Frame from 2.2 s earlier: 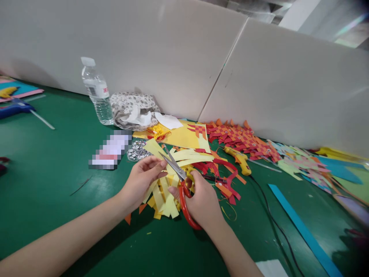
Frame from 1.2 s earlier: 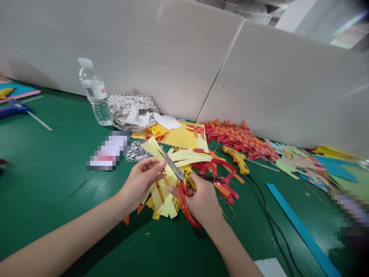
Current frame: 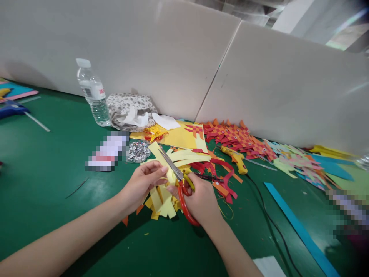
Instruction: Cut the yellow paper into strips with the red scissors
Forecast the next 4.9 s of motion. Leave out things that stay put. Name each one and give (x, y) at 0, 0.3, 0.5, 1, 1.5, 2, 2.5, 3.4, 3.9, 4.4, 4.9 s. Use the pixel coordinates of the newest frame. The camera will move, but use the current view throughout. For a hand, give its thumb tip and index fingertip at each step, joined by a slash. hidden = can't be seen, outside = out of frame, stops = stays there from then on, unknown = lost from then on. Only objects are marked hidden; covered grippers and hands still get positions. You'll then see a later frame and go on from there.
red-handled scissors: (181, 180) (182, 180) (182, 180) (195, 174) (195, 174) (190, 176) (191, 176) (219, 167) (213, 169) stops
pale yellow paper strip: (164, 162) (165, 162) (166, 163) (169, 167) (170, 167) (167, 173) (165, 172) (180, 168) (180, 174) stops
left hand: (167, 169)/(163, 170) (168, 170)/(165, 170) (170, 171)/(165, 172) (171, 173)/(167, 174) (172, 173)/(167, 175) (165, 164)/(161, 166) (160, 159)/(157, 160) (170, 174)/(166, 172) (174, 185)/(169, 175) (174, 179)/(170, 174) (173, 178)/(170, 176)
right hand: (173, 187)/(190, 191) (173, 187)/(190, 191) (173, 187)/(191, 191) (174, 185)/(188, 182) (174, 187)/(188, 181) (171, 191)/(184, 183) (171, 191)/(186, 184) (195, 169)/(207, 171) (188, 173)/(201, 174) stops

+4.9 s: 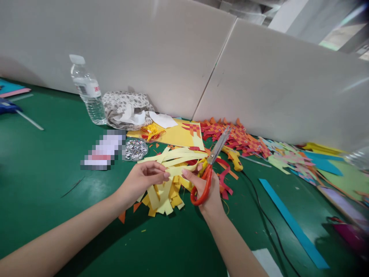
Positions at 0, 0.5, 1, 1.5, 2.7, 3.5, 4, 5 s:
red-handled scissors: (209, 164) (220, 163) (219, 163) (220, 162) (200, 166) (183, 174) (177, 178) (177, 178)
pale yellow paper strip: (176, 170) (180, 174) (181, 176) (181, 176) (175, 181) (156, 144) (149, 141) (150, 142)
left hand: (170, 175)/(167, 173) (170, 182)/(168, 179) (169, 186)/(166, 182) (169, 184)/(166, 181) (172, 192)/(170, 190) (159, 159)/(157, 160) (157, 157)/(154, 158) (158, 159)/(157, 161)
right hand: (185, 170)/(199, 171) (197, 164)/(208, 168) (197, 163)/(204, 166) (196, 164)/(207, 166) (180, 176)/(192, 173) (172, 182)/(185, 181) (168, 185)/(182, 184) (168, 185)/(182, 184)

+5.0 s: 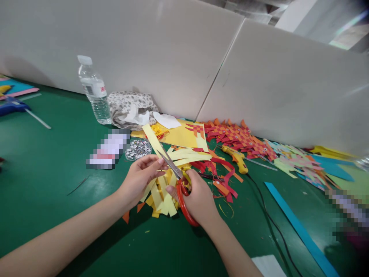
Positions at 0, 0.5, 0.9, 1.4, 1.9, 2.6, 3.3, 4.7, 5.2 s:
pale yellow paper strip: (155, 143) (153, 143) (155, 142) (151, 143) (150, 144) (155, 151) (160, 156) (163, 161) (165, 164)
left hand: (163, 160)/(162, 162) (164, 161)/(162, 163) (159, 154)/(159, 154) (160, 156)/(157, 157) (161, 156)/(157, 158) (165, 163)/(161, 163) (167, 168)/(163, 169) (164, 161)/(160, 163) (166, 164)/(161, 165)

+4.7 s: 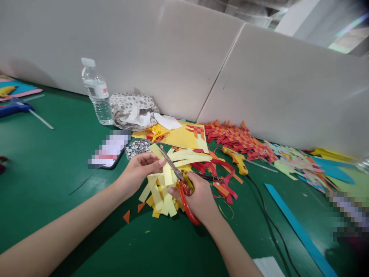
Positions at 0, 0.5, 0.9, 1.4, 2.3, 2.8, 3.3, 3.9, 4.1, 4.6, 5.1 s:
red-handled scissors: (182, 180) (181, 180) (181, 180) (183, 179) (197, 172) (195, 173) (196, 173) (191, 174) (185, 178) stops
pale yellow paper strip: (164, 162) (165, 164) (166, 165) (170, 171) (169, 173) (167, 174) (167, 174) (165, 161) (161, 159) stops
left hand: (165, 162)/(161, 163) (166, 164)/(162, 165) (167, 166)/(162, 167) (171, 172)/(167, 172) (167, 165)/(166, 168) (163, 159)/(161, 162) (164, 160)/(161, 163) (168, 168)/(161, 165) (166, 164)/(157, 165) (166, 164)/(159, 164) (166, 165)/(162, 163)
right hand: (174, 189)/(188, 190) (175, 189)/(189, 190) (174, 189)/(188, 190) (178, 186)/(188, 189) (174, 185)/(186, 181) (174, 188)/(185, 184) (174, 188)/(185, 184) (177, 184)/(189, 181) (176, 190)/(187, 184) (174, 191)/(189, 187) (173, 191)/(191, 190)

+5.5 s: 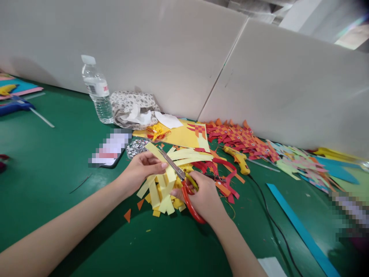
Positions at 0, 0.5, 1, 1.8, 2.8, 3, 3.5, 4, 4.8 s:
red-handled scissors: (184, 179) (185, 183) (185, 183) (182, 183) (183, 183) (183, 183) (182, 183) (181, 182) (193, 172)
pale yellow paper strip: (161, 158) (162, 167) (164, 168) (165, 170) (164, 170) (164, 170) (166, 173) (166, 173) (169, 175)
left hand: (168, 166)/(161, 165) (166, 171)/(165, 167) (167, 174)/(166, 169) (168, 176)/(169, 171) (168, 175)/(168, 171) (168, 176)/(168, 171) (169, 178)/(170, 172) (169, 178)/(170, 174) (172, 180)/(170, 176)
right hand: (173, 190)/(192, 189) (175, 194)/(189, 188) (176, 193)/(190, 189) (174, 193)/(192, 191) (175, 193)/(191, 191) (175, 193)/(192, 191) (174, 193)/(191, 191) (174, 193)/(190, 192) (177, 183)/(190, 186)

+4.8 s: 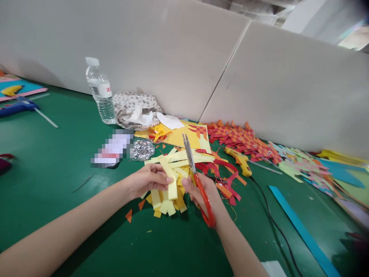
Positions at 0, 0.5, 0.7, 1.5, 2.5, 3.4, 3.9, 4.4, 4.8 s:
left hand: (174, 181)/(172, 177) (173, 173)/(169, 173) (171, 166)/(168, 170) (166, 161)/(164, 164) (164, 158)/(162, 161) (173, 171)/(170, 177) stops
right hand: (178, 184)/(192, 188) (175, 191)/(188, 185) stops

